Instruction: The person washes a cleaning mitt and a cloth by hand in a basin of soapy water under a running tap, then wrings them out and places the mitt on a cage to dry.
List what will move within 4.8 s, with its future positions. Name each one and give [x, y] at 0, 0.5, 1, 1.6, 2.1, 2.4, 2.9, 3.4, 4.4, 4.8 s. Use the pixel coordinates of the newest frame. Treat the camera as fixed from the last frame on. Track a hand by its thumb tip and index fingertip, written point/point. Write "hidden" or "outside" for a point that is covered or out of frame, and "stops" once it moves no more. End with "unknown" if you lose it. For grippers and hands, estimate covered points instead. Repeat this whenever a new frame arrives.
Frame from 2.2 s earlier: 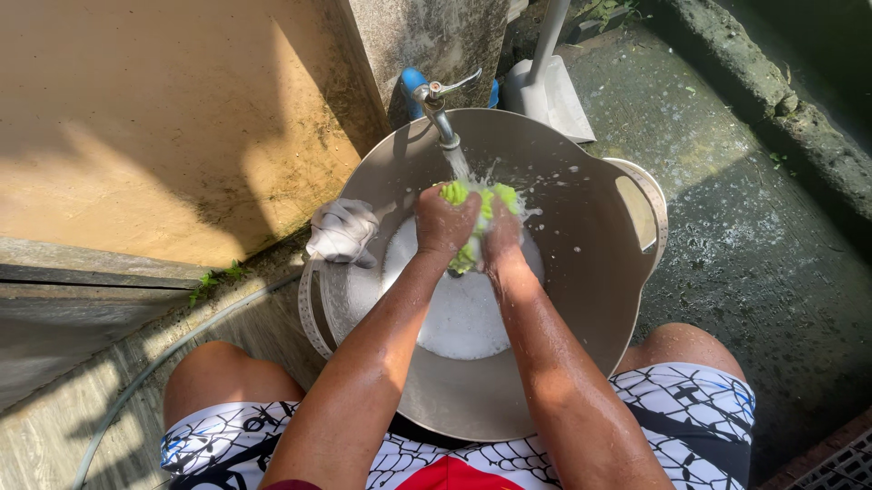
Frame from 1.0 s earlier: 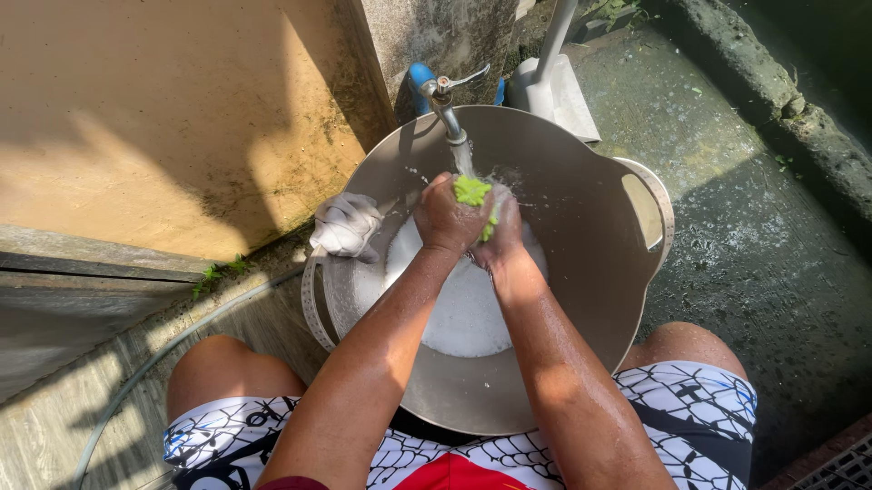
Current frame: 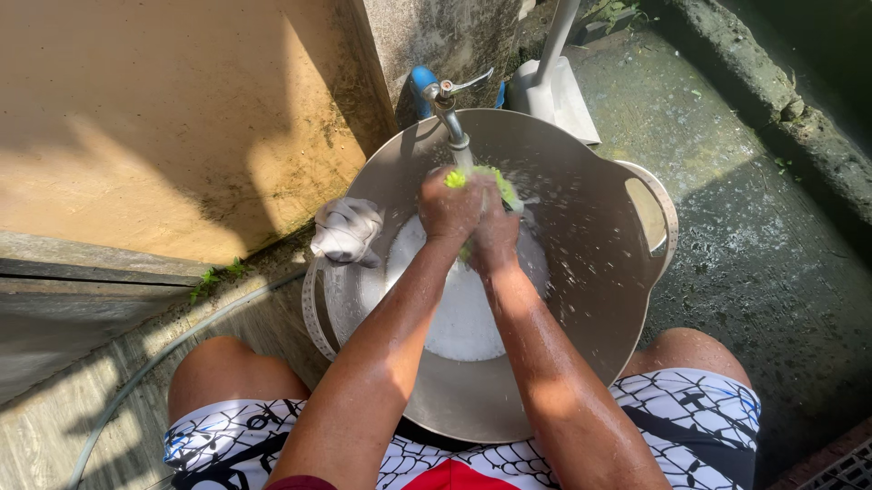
lime green chenille cleaning mitt: [482, 193] [468, 188] [477, 193] [499, 223] [479, 217] [470, 211] [480, 215] [482, 214] [485, 231] [466, 213]
left hand: [479, 173]/[468, 179] [459, 165]/[441, 170] [488, 197]/[450, 168] [459, 179]/[443, 166] [455, 179]/[446, 200] [450, 181]/[445, 187] [441, 206]/[441, 200] [445, 206]/[446, 195] [492, 229]/[463, 168] [456, 198]/[458, 192]
right hand: [489, 178]/[474, 177] [483, 183]/[483, 162] [491, 198]/[510, 172] [525, 166]/[508, 186] [502, 185]/[502, 175] [495, 195]/[496, 192] [503, 182]/[509, 185] [519, 187]/[522, 195] [487, 193]/[487, 188] [502, 180]/[493, 189]

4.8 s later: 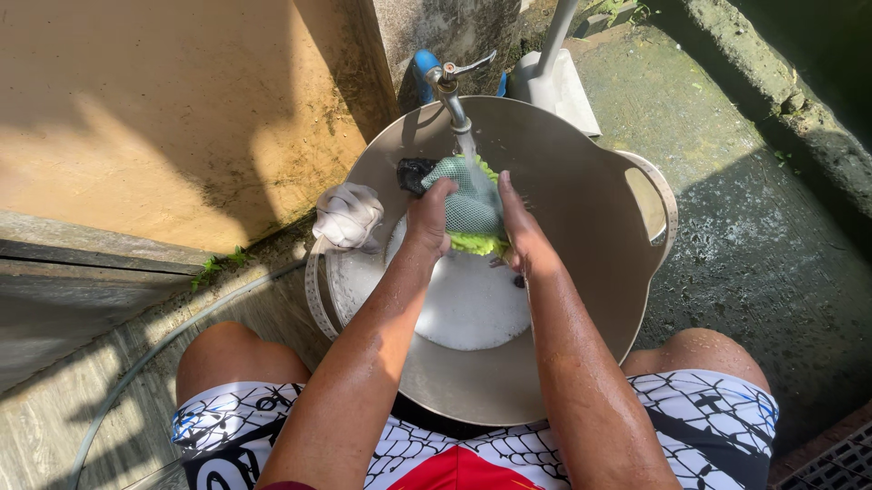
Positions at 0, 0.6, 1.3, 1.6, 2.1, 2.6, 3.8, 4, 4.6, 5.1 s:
lime green chenille cleaning mitt: [465, 204] [457, 215] [500, 219] [501, 210] [489, 203] [488, 219] [474, 217] [472, 202] [481, 194] [470, 191]
left hand: [454, 189]/[456, 183] [434, 174]/[473, 195] [487, 207]/[479, 209] [470, 189]/[475, 192] [477, 182]/[472, 182] [490, 205]/[468, 202] [466, 175]/[455, 182] [443, 153]/[439, 169] [464, 190]/[445, 169] [443, 154]/[466, 173]
right hand: [501, 171]/[491, 181] [449, 233]/[454, 209] [503, 202]/[483, 199] [503, 200]/[492, 193] [497, 190]/[488, 172] [490, 194]/[471, 200] [502, 175]/[495, 189] [500, 181]/[508, 176] [501, 175]/[515, 164] [480, 187]/[496, 161]

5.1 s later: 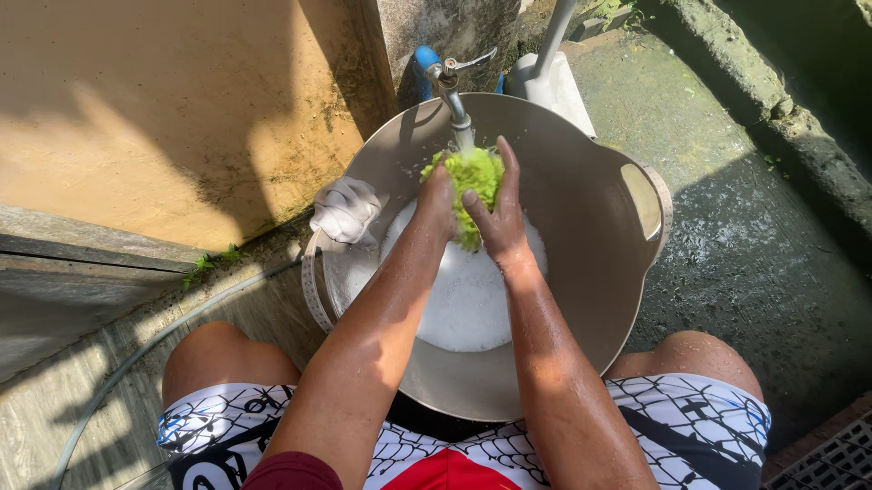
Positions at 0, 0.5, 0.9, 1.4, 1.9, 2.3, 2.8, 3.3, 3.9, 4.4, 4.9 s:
lime green chenille cleaning mitt: [470, 186] [469, 197] [478, 186] [471, 187] [476, 205] [466, 190] [467, 194] [471, 202] [520, 198] [511, 209] [527, 208]
left hand: [443, 149]/[465, 168] [453, 171]/[454, 188] [455, 159]/[454, 176] [452, 164]/[473, 165] [479, 177]/[461, 182] [451, 146]/[474, 157] [481, 186]/[462, 187] [442, 165]/[480, 181] [517, 179]/[509, 189] [493, 160]/[506, 177] [506, 179]/[497, 196]
right hand: [481, 182]/[497, 157] [472, 183]/[473, 173] [491, 170]/[494, 161] [437, 197]/[488, 147] [491, 180]/[468, 181] [436, 200]/[487, 150] [479, 182]/[463, 183] [485, 182]/[493, 176] [535, 194]/[530, 193] [537, 195]/[531, 192] [524, 191]/[530, 193]

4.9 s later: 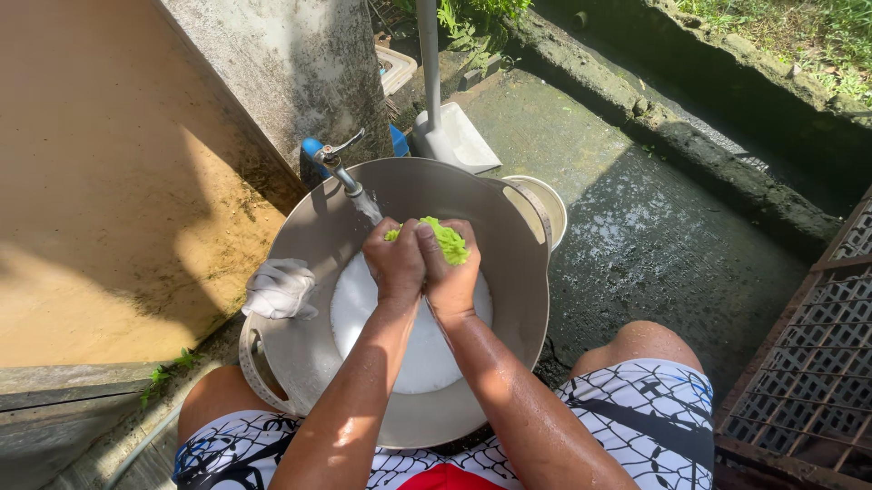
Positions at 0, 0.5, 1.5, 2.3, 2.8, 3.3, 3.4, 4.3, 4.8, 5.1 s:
lime green chenille cleaning mitt: [435, 242] [412, 272] [402, 280] [491, 242] [483, 139] [219, 254] [153, 268] [219, 279] [226, 301] [227, 335]
pale grey cloth: [279, 289] [279, 289] [279, 289] [279, 289] [279, 289] [287, 285] [288, 284] [301, 276] [285, 297] [273, 325]
large taupe plastic basin with handles: [399, 302] [399, 302] [399, 302] [399, 302] [399, 302] [399, 302] [399, 302] [399, 302] [427, 286] [439, 262]
left hand: [412, 223]/[408, 239] [394, 242]/[391, 255] [413, 305]/[374, 219] [460, 253]/[456, 231] [437, 164]/[430, 131] [145, 254]/[119, 233] [87, 277]/[53, 259] [251, 289]/[226, 259] [248, 303]/[219, 285] [249, 311]/[225, 312]
right hand: [422, 229]/[431, 229] [419, 244]/[407, 244] [432, 254]/[402, 246] [514, 244]/[538, 190] [523, 191]/[533, 152] [322, 275]/[312, 256] [283, 306]/[297, 261] [270, 318]/[295, 247] [298, 443]/[307, 331] [346, 405]/[333, 371]

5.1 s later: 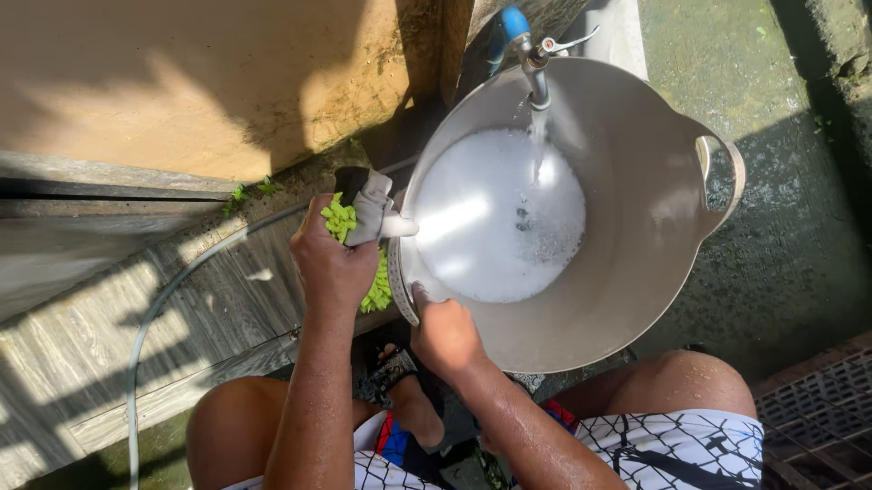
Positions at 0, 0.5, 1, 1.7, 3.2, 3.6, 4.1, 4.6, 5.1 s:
lime green chenille cleaning mitt: [354, 231] [548, 424] outside hidden [778, 261] [584, 151] [582, 19] [531, 99] [492, 186]
pale grey cloth: [377, 212] [570, 409] outside outside [743, 251] [610, 180] [590, 40] [570, 63] [519, 140]
large taupe plastic basin with handles: [556, 218] [599, 285] [612, 422] [608, 296] outside [676, 140] [665, 99] [541, 165] [587, 180]
left hand: [381, 216]/[357, 205] [602, 446]/[566, 381] outside unknown
right hand: [424, 319]/[419, 281] [578, 435]/[573, 419] outside outside [682, 245]/[658, 206] [507, 225]/[503, 205] [525, 79]/[540, 36] [690, 114]/[696, 90] [592, 130]/[604, 113]

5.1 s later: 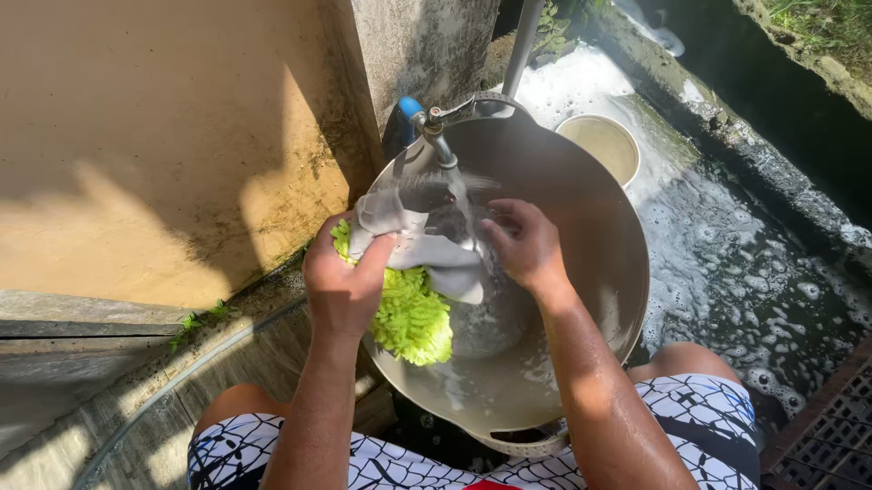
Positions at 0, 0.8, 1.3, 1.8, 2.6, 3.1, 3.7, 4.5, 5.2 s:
lime green chenille cleaning mitt: [399, 302] [401, 284] [383, 281] [393, 273] [406, 279] [405, 291] [422, 276] [476, 224] [468, 228]
pale grey cloth: [420, 248] [422, 237] [397, 224] [416, 219] [430, 234] [412, 222] [457, 219] [518, 229] [515, 217]
left hand: [385, 236]/[363, 214] [413, 250]/[402, 219] [396, 233]/[367, 207] [411, 234]/[390, 212] [423, 249]/[402, 216] [418, 219]/[400, 217] [443, 243]/[404, 216] [470, 209]/[474, 182] [470, 211]/[454, 197]
right hand: [495, 220]/[500, 203] [456, 209]/[448, 202] [465, 207]/[449, 197] [466, 201]/[449, 196] [468, 205]/[453, 192] [457, 216]/[444, 211] [454, 242]/[445, 229] [503, 238]/[513, 247] [509, 228]/[517, 209]

